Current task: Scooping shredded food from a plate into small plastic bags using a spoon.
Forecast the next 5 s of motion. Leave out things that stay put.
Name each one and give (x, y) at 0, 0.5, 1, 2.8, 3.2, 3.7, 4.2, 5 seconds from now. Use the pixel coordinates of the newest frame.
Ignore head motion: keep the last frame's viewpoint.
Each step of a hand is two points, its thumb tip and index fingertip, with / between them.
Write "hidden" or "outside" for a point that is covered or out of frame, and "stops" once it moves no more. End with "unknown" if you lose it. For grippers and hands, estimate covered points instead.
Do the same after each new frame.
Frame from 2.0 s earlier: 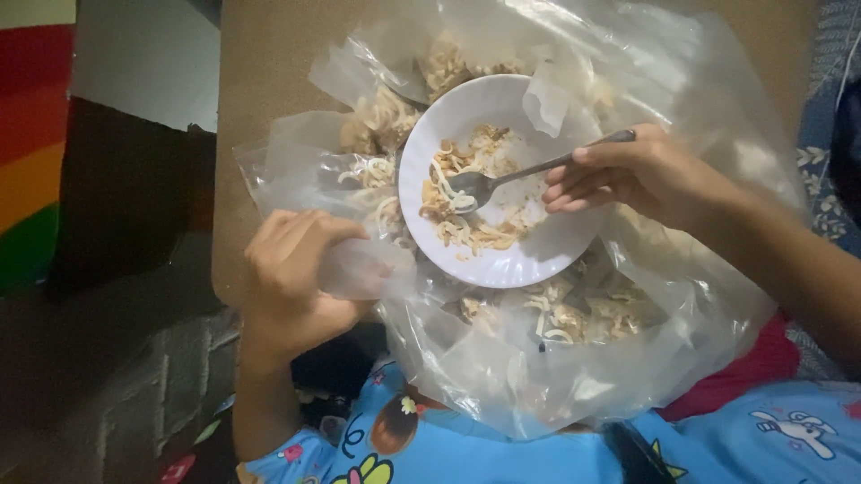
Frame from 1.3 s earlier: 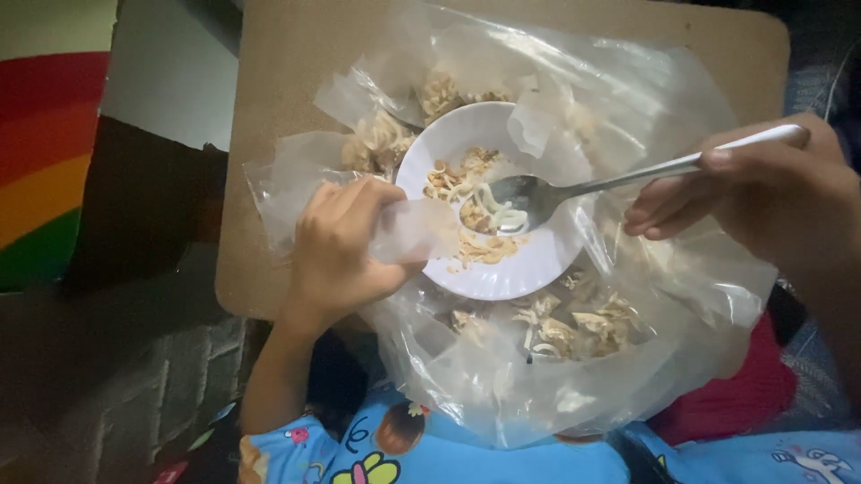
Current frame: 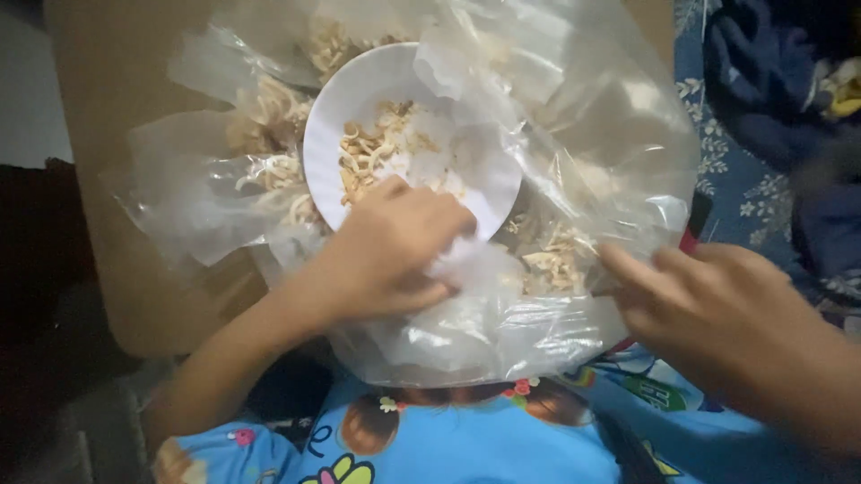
metal spoon: hidden hidden hidden hidden (439, 210) (459, 187) (441, 275) (511, 295)
small clear plastic bag: (474, 269) (562, 172) hidden hidden hidden hidden hidden hidden
small clear plastic bag: hidden hidden hidden hidden (162, 221) (146, 243) (123, 277) (291, 281)
large clear plastic bag: (558, 202) (582, 232) (587, 218) (547, 157) stops
left hand: (462, 276)/(463, 234) (546, 190)/(578, 188) (582, 186)/(588, 171) (210, 367)/(212, 348) (195, 229)/(127, 206) (133, 250)/(120, 250) (177, 266)/(151, 280) (283, 282)/(266, 247)
right hand: (656, 296)/(649, 309) (730, 332)/(735, 315) (746, 322)/(748, 313) (582, 243)/(608, 179) (456, 291)/(430, 228) (489, 267)/(469, 207) (469, 305)/(454, 270) (575, 324)/(535, 291)

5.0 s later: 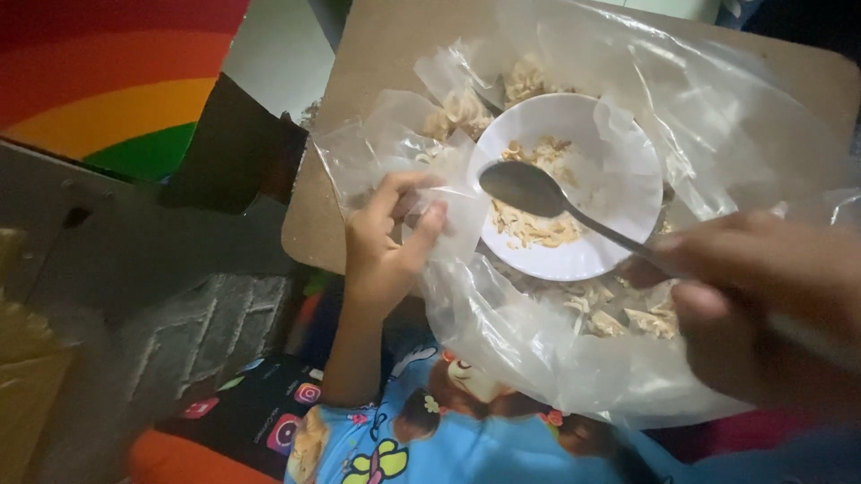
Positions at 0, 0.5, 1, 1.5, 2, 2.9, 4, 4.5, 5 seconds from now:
metal spoon: (635, 247) (577, 256) (825, 344) (739, 349) (792, 377) outside outside (769, 289) (638, 206)
small clear plastic bag: (444, 212) (485, 224) (481, 219) (422, 322) (471, 308) (549, 285) (575, 296) (543, 270) (533, 240)
left hand: (442, 207)/(437, 184) (443, 195)/(470, 194) (459, 237)/(454, 243) (378, 330)/(375, 326) (336, 321)/(325, 288) (588, 307)/(534, 233) (619, 314)/(541, 258) (568, 290)/(506, 237) (556, 235)/(511, 209)
right hand: (687, 280)/(656, 252) (588, 345)/(596, 287) outside/(543, 356) (520, 337)/(541, 335) (592, 367)/(615, 366) outside unknown

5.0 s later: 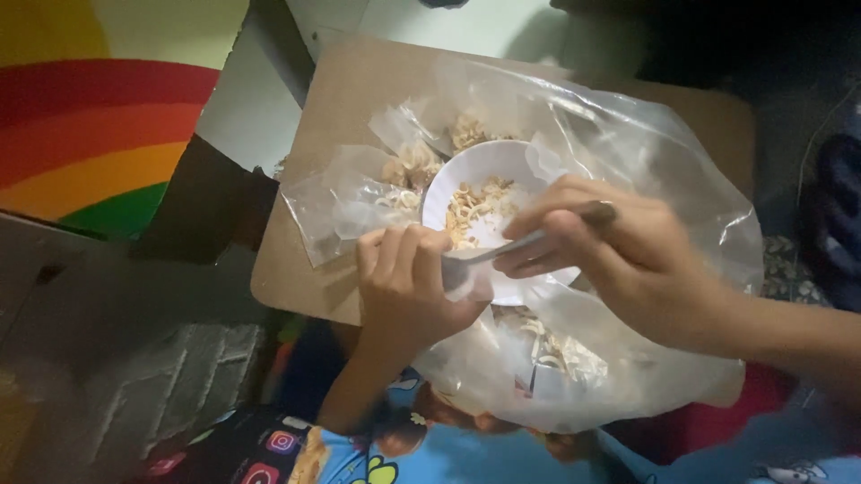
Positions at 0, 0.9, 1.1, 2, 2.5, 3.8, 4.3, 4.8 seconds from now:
metal spoon: (525, 243) hidden hidden (533, 235) (642, 221) (641, 181) (657, 191) (657, 188)
small clear plastic bag: (464, 276) (415, 310) (404, 351) (374, 290) (453, 236) (467, 231) (469, 227) (479, 225)
left hand: (483, 270)/(443, 250) (431, 322)/(441, 293) (400, 362)/(431, 354) (402, 312)/(394, 255) (471, 258)/(450, 194) (476, 268)/(470, 189) (478, 258)/(479, 187) (484, 258)/(495, 188)
right hand: (550, 231)/(510, 240) (609, 327)/(563, 307) (636, 337)/(596, 305) (576, 226)/(559, 238) (719, 203)/(701, 204) (757, 125)/(714, 145) (759, 135)/(713, 158) (755, 157)/(722, 147)

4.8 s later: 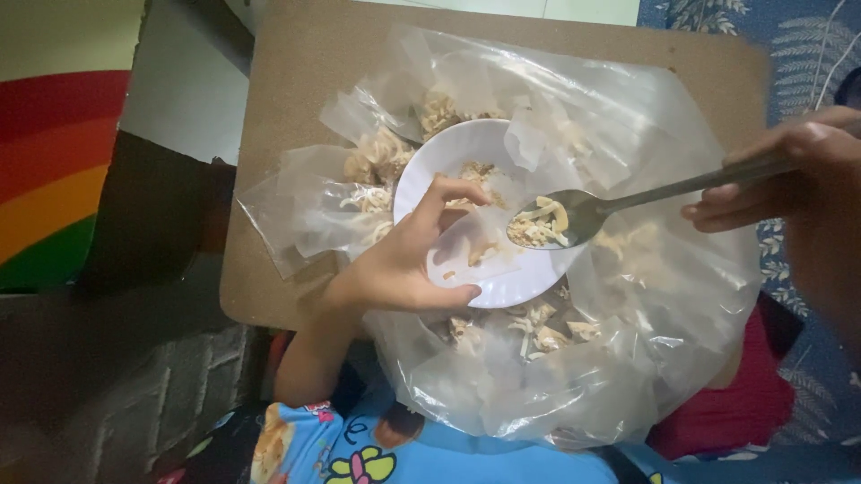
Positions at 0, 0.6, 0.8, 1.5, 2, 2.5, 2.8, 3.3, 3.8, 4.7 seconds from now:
metal spoon: (675, 188) (677, 200) (675, 200) (674, 208) (676, 193) (600, 198) (575, 187) (622, 244) hidden hidden
small clear plastic bag: (468, 249) (474, 252) (476, 254) (489, 255) (494, 251) (503, 232) (499, 233) (505, 211) (468, 231) hidden
large clear plastic bag: (608, 249) (608, 249) (608, 249) (608, 249) (608, 249) (608, 249) (608, 249) (608, 249) (608, 249) (619, 372)
left hand: (477, 286)/(485, 204) (478, 292)/(497, 212) (476, 296)/(497, 216) (488, 295)/(518, 222) (488, 294)/(523, 220) (497, 273)/(520, 201) (502, 273)/(522, 213) (535, 232)/(546, 184) (497, 235)/(502, 220) (613, 331)/(587, 353)
right hand: (800, 155)/(757, 138) (799, 138)/(746, 154) (793, 146)/(735, 164) (807, 147)/(747, 163) (764, 135)/(726, 162) (669, 167)/(625, 180) (632, 137)/(589, 164) (677, 365)/(624, 241) (617, 446)/(613, 392) outside

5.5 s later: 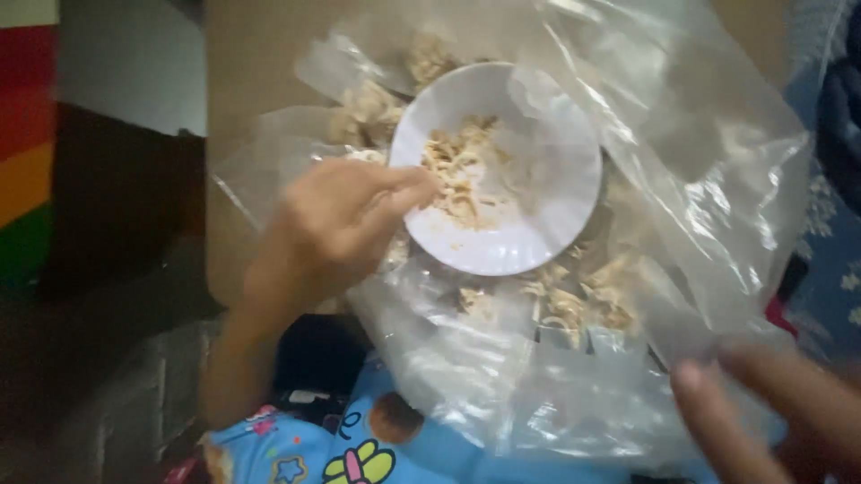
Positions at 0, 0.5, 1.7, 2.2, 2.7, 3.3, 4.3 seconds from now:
metal spoon: hidden (513, 162) (550, 195) (616, 186) (569, 186) (565, 157) (532, 150)
small clear plastic bag: hidden (247, 181) (285, 195) (378, 208) (410, 227) (451, 200) (354, 219)
large clear plastic bag: (632, 242) (612, 206) stops
left hand: (406, 204)/(425, 193) (283, 193)/(191, 180) (290, 220)/(263, 200) (372, 257)/(350, 219) (432, 231)/(443, 198) (451, 186)/(461, 144) (394, 254)/(335, 160)
right hand: (698, 369)/(667, 330) (533, 203)/(511, 161) (565, 218)/(547, 190) (766, 166)/(705, 169) (624, 169)/(577, 182) (619, 145)/(573, 167) (548, 131)/(539, 161)

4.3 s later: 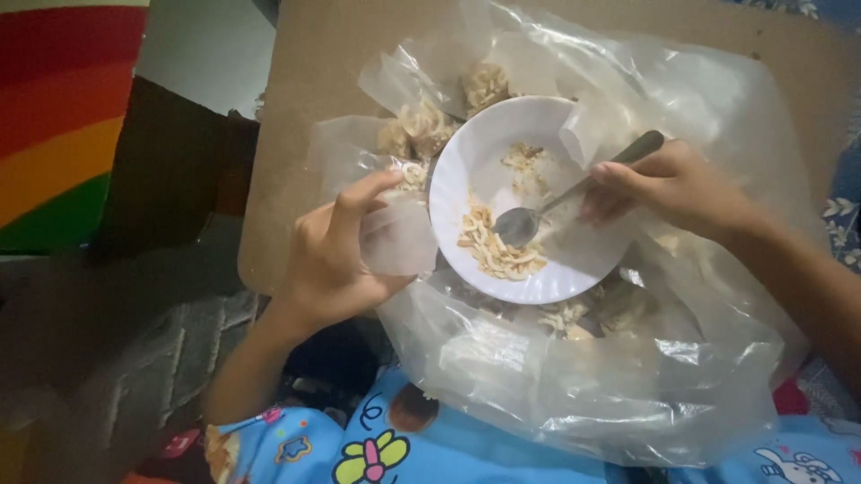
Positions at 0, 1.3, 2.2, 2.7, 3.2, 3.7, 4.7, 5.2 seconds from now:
metal spoon: (576, 190) (679, 185) (651, 201) (665, 316) (582, 198) (586, 219) (691, 167) (663, 266)
small clear plastic bag: (398, 237) (453, 254) (462, 255) (454, 254) (420, 278) (414, 283) (450, 242) (454, 244)
left hand: (430, 275)/(391, 180) (466, 287)/(450, 193) (476, 285)/(466, 196) (469, 280)/(460, 199) (444, 297)/(424, 224) (435, 300)/(416, 222) (475, 264)/(463, 178) (484, 267)/(468, 181)
right hand: (596, 175)/(581, 201) (738, 148)/(693, 211) (683, 170)/(651, 231) (703, 384)/(658, 304) (610, 217)/(592, 205) (609, 207)/(597, 248) (775, 142)/(720, 181) (699, 288)/(643, 272)

